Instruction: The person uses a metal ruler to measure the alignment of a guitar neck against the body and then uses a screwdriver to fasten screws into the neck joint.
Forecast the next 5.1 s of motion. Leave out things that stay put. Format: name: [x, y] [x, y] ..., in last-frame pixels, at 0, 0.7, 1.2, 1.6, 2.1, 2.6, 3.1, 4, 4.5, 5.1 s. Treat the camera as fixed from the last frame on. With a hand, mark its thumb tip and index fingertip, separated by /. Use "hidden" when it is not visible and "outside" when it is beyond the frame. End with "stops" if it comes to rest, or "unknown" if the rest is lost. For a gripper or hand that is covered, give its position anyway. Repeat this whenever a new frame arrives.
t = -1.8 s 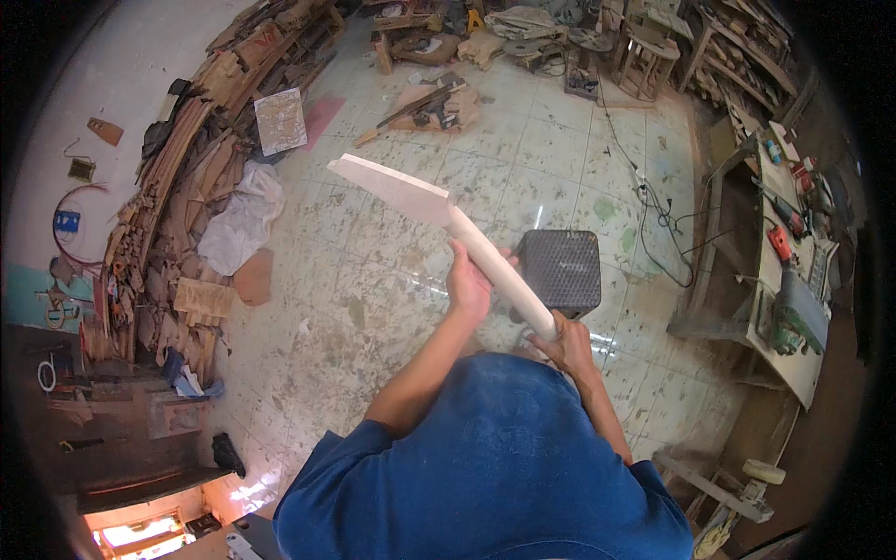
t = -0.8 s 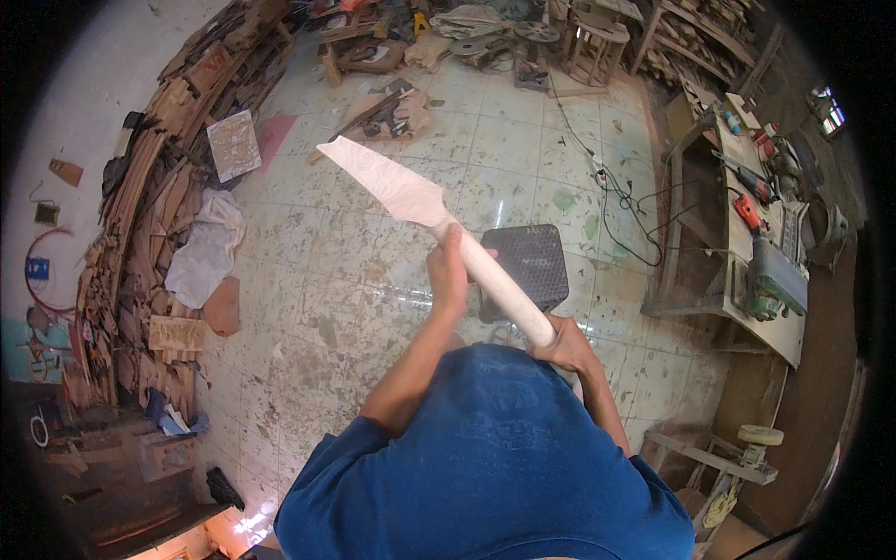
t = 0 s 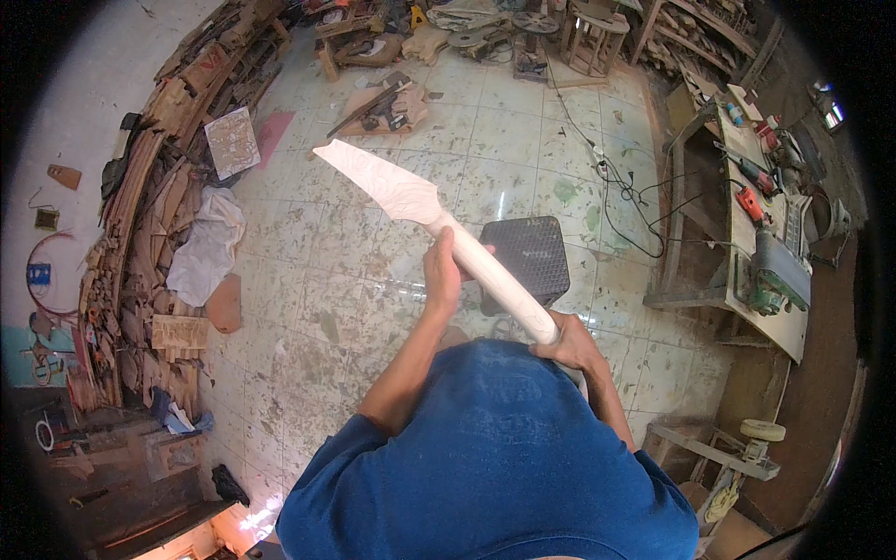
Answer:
pale wooden guitar neck: [472, 256] [467, 254] [462, 257] [461, 257] [461, 258] [463, 266] [453, 264] [450, 262] [453, 267] [464, 271]
left hand: [445, 230]/[475, 241] [438, 237]/[461, 237] [428, 242]/[456, 240] [429, 242]/[456, 239] [426, 237]/[452, 238] [433, 243]/[451, 242] [414, 246]/[441, 243] [414, 243]/[436, 239] [424, 241]/[442, 244] [456, 254]/[447, 246]
right hand: [534, 351]/[535, 320] [541, 344]/[548, 319] [537, 345]/[546, 321] [536, 343]/[547, 322] [535, 346]/[542, 324] [537, 357]/[540, 330] [537, 351]/[545, 329] [531, 354]/[539, 329] [533, 364]/[535, 331] [540, 371]/[532, 335]

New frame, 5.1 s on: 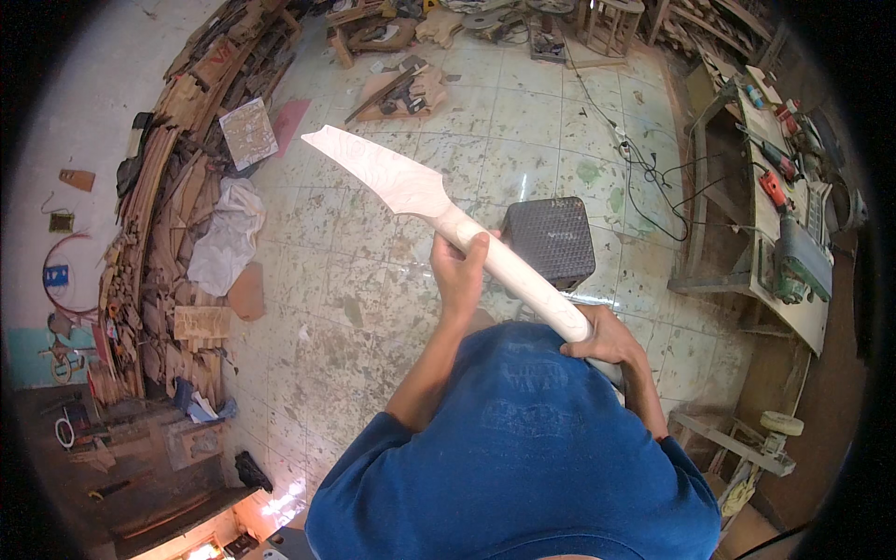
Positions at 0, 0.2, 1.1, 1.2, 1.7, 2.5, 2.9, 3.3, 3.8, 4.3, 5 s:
pale wooden guitar neck: [490, 252] [492, 252] [474, 246] [475, 247] [486, 240] [486, 233] [536, 273] [553, 285] [515, 252] stops
left hand: [482, 234]/[473, 226] [481, 231]/[473, 224] [403, 231]/[460, 199] [401, 232]/[457, 196] [438, 233]/[488, 195] [431, 214]/[465, 183] [534, 298]/[554, 245] [558, 304]/[569, 281] [510, 258]/[517, 239] [501, 238]/[497, 215] [479, 227]/[491, 214]
right hand: [567, 355]/[559, 317] [567, 356]/[558, 320] [566, 326]/[576, 312] [565, 323]/[578, 311] [568, 306]/[581, 296] [560, 312]/[568, 291] [591, 269]/[592, 250] [580, 263]/[579, 243] [579, 291]/[582, 274] [569, 317]/[580, 299] [569, 324]/[566, 323]

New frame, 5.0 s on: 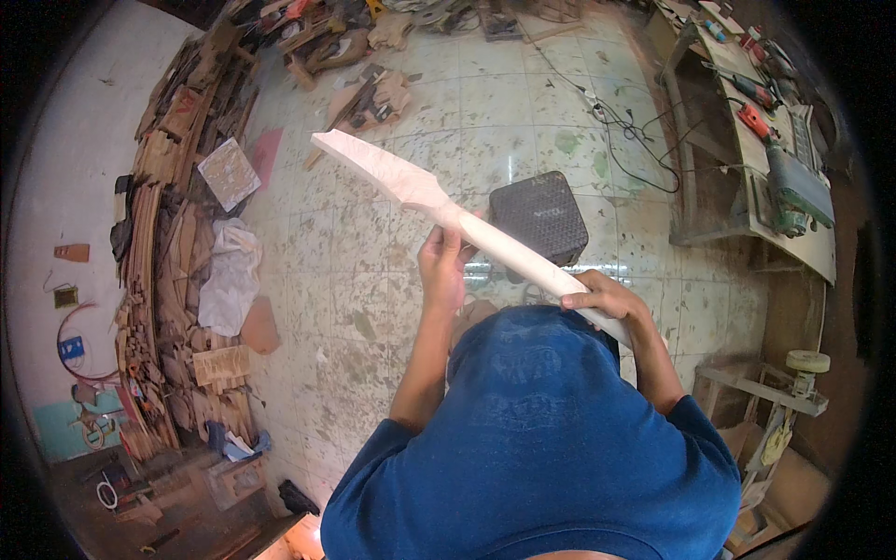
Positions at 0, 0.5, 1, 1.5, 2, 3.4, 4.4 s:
pale wooden guitar neck: [493, 242] [491, 242] [487, 241] [474, 241] [475, 238] [540, 216] [545, 216]
left hand: [449, 226]/[461, 210] [448, 228]/[456, 211] [437, 218]/[448, 202] [443, 221]/[438, 200] [432, 223]/[441, 195] [430, 415]/[419, 413] [437, 435]/[425, 431]
right hand: [561, 305]/[560, 303] [562, 304]/[565, 316] [548, 307]/[550, 298] [546, 304]/[557, 282] [548, 299]/[560, 282] [544, 247]/[560, 248] [550, 264]/[558, 254]

